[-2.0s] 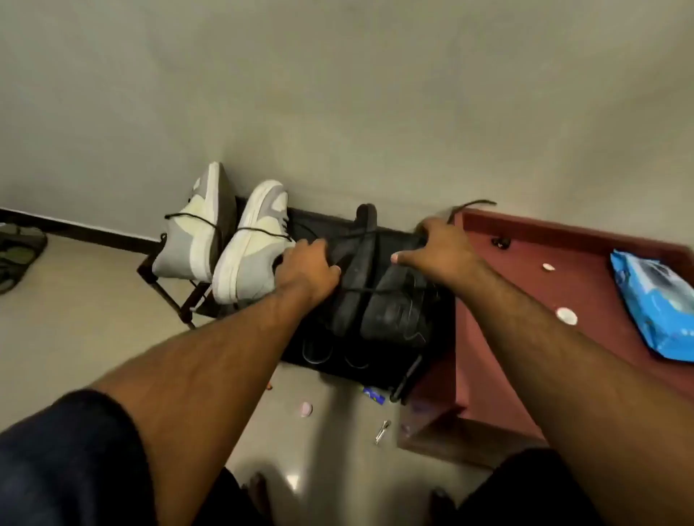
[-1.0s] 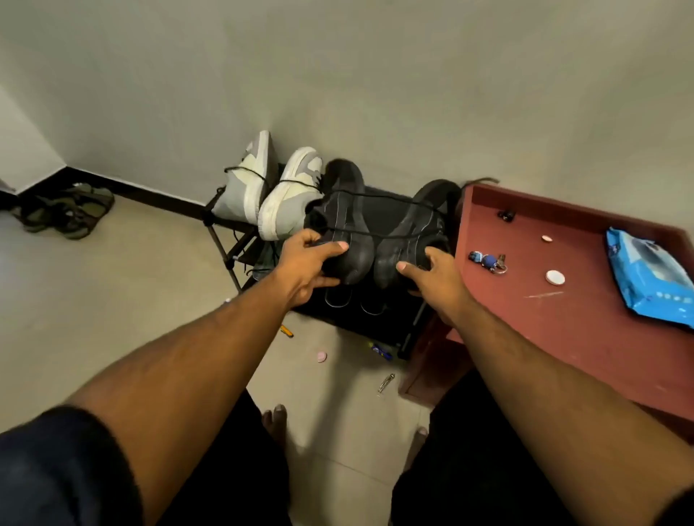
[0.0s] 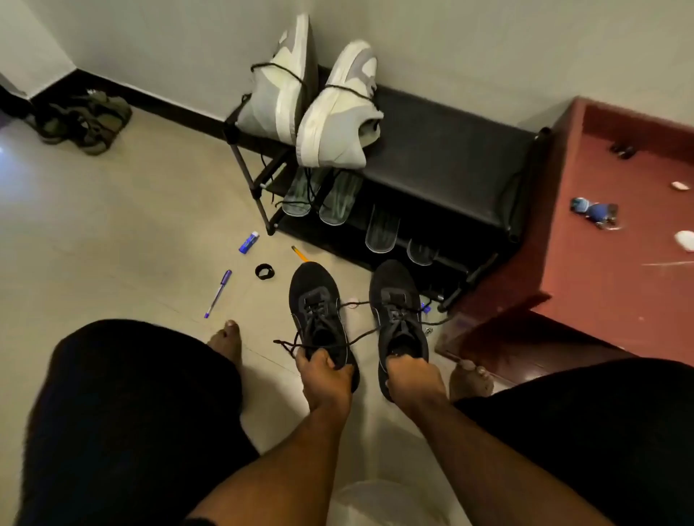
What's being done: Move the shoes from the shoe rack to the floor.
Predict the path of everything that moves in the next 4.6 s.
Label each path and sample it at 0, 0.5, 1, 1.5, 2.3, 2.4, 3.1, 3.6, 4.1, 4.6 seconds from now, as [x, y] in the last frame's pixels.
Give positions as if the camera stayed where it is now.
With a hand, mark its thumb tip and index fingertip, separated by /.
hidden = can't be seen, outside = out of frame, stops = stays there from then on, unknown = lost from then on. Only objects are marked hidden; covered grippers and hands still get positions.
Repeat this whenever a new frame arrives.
black sneaker: [319, 317] [327, 315] [336, 314] [334, 322] stops
white and grey sneaker: [279, 87] [279, 87] [279, 87] [279, 87] [291, 93] [292, 97] [104, 118] [103, 250] [145, 261] [149, 264]
white and grey sneaker: [340, 108] [340, 108] [340, 108] [340, 108] [341, 114] [344, 117] [177, 92] [172, 225] [181, 246] [184, 246]
left hand: [347, 366]/[333, 370] [336, 355]/[320, 332] [347, 357]/[345, 328] [339, 311]/[334, 306] [274, 107]/[258, 119] [277, 104]/[260, 113] [121, 180]/[84, 182] [123, 279]/[108, 277] [166, 284]/[154, 278] [271, 222]/[273, 218]
right hand: [393, 372]/[391, 366] [389, 351]/[385, 353] [389, 366]/[386, 361] [369, 312]/[369, 305] [336, 147]/[338, 150] [338, 148]/[340, 151] [181, 146]/[196, 150] [170, 237]/[175, 231] [197, 262]/[185, 262] [325, 237]/[322, 234]

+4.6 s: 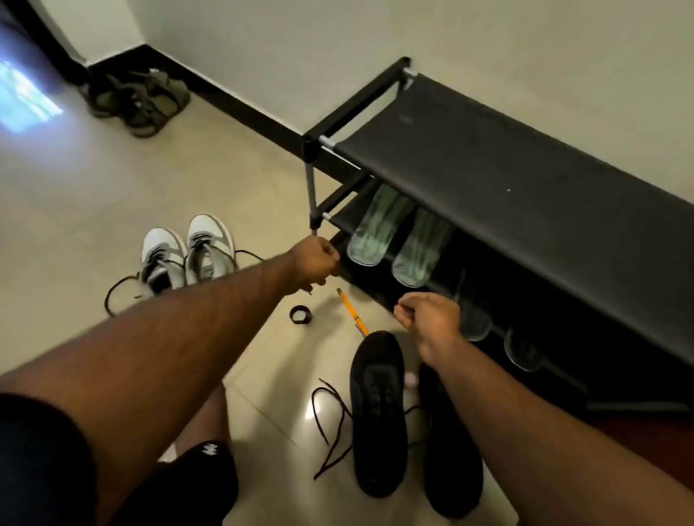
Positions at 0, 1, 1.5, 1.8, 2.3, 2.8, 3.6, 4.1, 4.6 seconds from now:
green patterned insole: [378, 226] [268, 342] [263, 338] [267, 342] [276, 350] stops
green patterned insole: [422, 249] [330, 321] [299, 331] [299, 328] [311, 338] stops
black insole: [474, 309] [474, 309] [474, 309] [474, 309] [474, 309] [469, 301] [276, 463] [275, 467] [273, 471]
black insole: [526, 349] [526, 349] [526, 349] [526, 349] [526, 349] [519, 335] [365, 399] [319, 460] [319, 455]
left hand: [335, 269]/[338, 265] [267, 424]/[266, 423] [258, 399]/[260, 398] unknown
right hand: [402, 304]/[402, 302] [335, 390]/[338, 397] [312, 383]/[314, 385] [310, 392]/[319, 386] [514, 365]/[506, 364] [528, 372]/[523, 364] outside/[380, 513] outside outside/[376, 519]

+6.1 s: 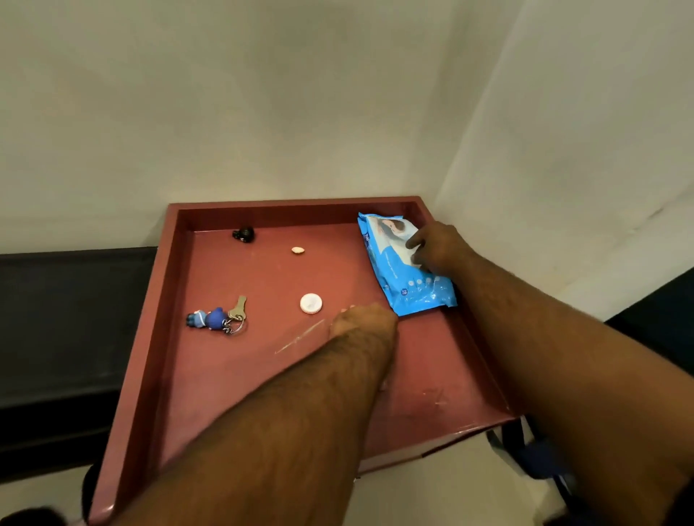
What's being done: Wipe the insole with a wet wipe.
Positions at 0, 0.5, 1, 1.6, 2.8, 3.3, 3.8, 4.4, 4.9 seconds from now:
white wet wipe: hidden hidden [411, 214] outside outside outside outside outside outside

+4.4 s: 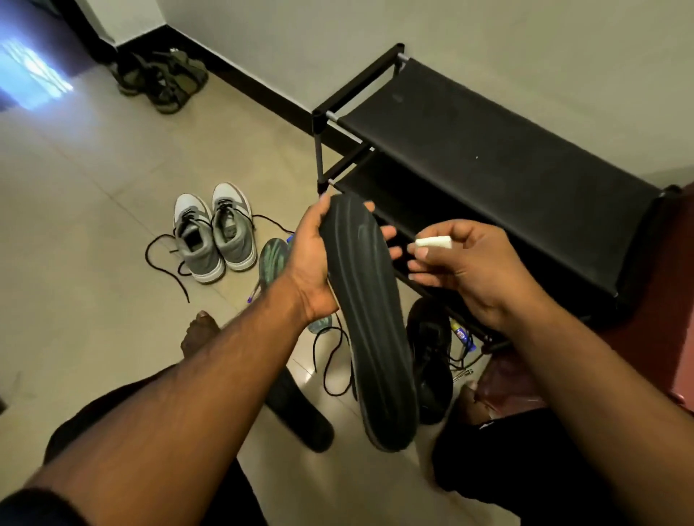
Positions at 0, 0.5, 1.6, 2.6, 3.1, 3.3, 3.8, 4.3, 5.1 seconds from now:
black insole: [370, 320] [386, 342] [377, 333] [394, 311] [402, 312] [394, 313] [400, 312] [403, 302] [399, 304]
white wet wipe: [433, 242] [441, 212] [431, 235] [446, 235] [453, 224] [445, 244] [457, 218] [453, 230] [455, 220]
left hand: [327, 196]/[377, 209] [394, 226]/[439, 260] [385, 220]/[430, 259] [406, 202]/[439, 245] [418, 215]/[447, 248] [410, 210]/[434, 250] [413, 211]/[444, 251] [411, 200]/[449, 240] [410, 209]/[444, 245]
right hand: [416, 252]/[416, 240] [437, 214]/[431, 205] [429, 241]/[419, 239] [443, 244]/[437, 240] [447, 232]/[441, 227] [439, 255]/[434, 250] [453, 227]/[444, 221] [449, 237]/[442, 233] [450, 225]/[442, 221]

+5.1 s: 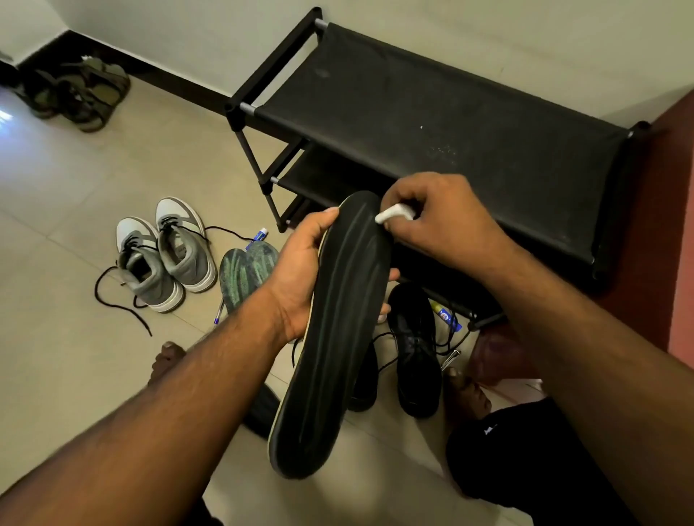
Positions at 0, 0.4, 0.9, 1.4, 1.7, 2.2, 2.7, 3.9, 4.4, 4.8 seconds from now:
black insole: [334, 334] [329, 336] [327, 340] [327, 331] [327, 334] [326, 331] [334, 336] [327, 351] [327, 348] [321, 349]
white wet wipe: [395, 213] [396, 207] [383, 234] [381, 227] [395, 202] [388, 223] [404, 200] [370, 227] [377, 219] [360, 236]
left hand: [338, 210]/[388, 243] [343, 211]/[391, 251] [342, 213]/[390, 250] [332, 204]/[382, 235] [336, 205]/[385, 237] [328, 199]/[385, 236] [352, 209]/[397, 249] [358, 218]/[397, 260] [357, 220]/[399, 271] [343, 213]/[391, 264]
right hand: [390, 219]/[379, 217] [392, 214]/[383, 208] [373, 247]/[373, 240] [374, 236]/[369, 230] [385, 207]/[385, 198] [378, 224]/[375, 230] [396, 197]/[388, 191] [360, 225]/[351, 219] [366, 216]/[359, 211] [349, 234]/[340, 228]

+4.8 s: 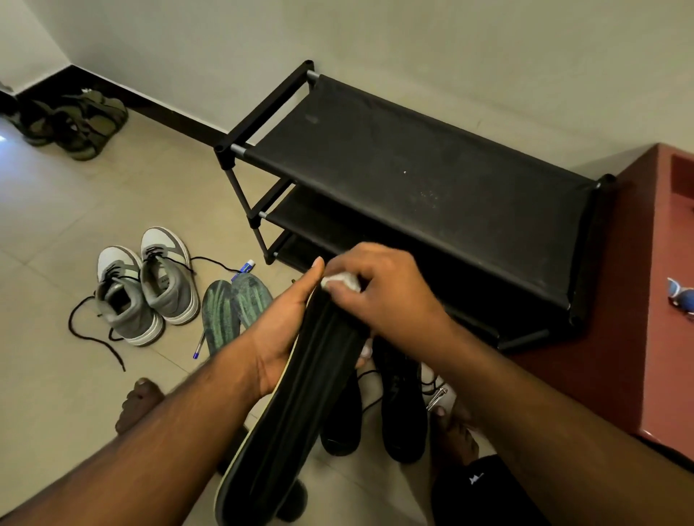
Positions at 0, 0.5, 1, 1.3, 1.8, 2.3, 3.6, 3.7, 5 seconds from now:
black insole: [298, 399] [299, 391] [298, 388] [298, 388] [292, 382] [300, 378] [297, 382] [300, 381] [286, 375]
white wet wipe: [342, 282] [358, 277] [359, 276] [345, 291] [336, 306] [364, 267] [375, 251] [366, 257] [300, 334]
left hand: [325, 258]/[372, 310] [326, 257]/[374, 309] [324, 257]/[373, 307] [318, 256]/[366, 297] [308, 253]/[357, 286] [309, 250]/[361, 284] [312, 266]/[356, 288] [321, 262]/[364, 291] [308, 260]/[346, 293]
right hand: [331, 280]/[322, 273] [345, 269]/[340, 269] [348, 272]/[342, 269] [329, 291]/[323, 286] [321, 307]/[313, 302] [357, 269]/[342, 260] [369, 254]/[362, 245] [360, 259]/[350, 251] [295, 342]/[286, 327]

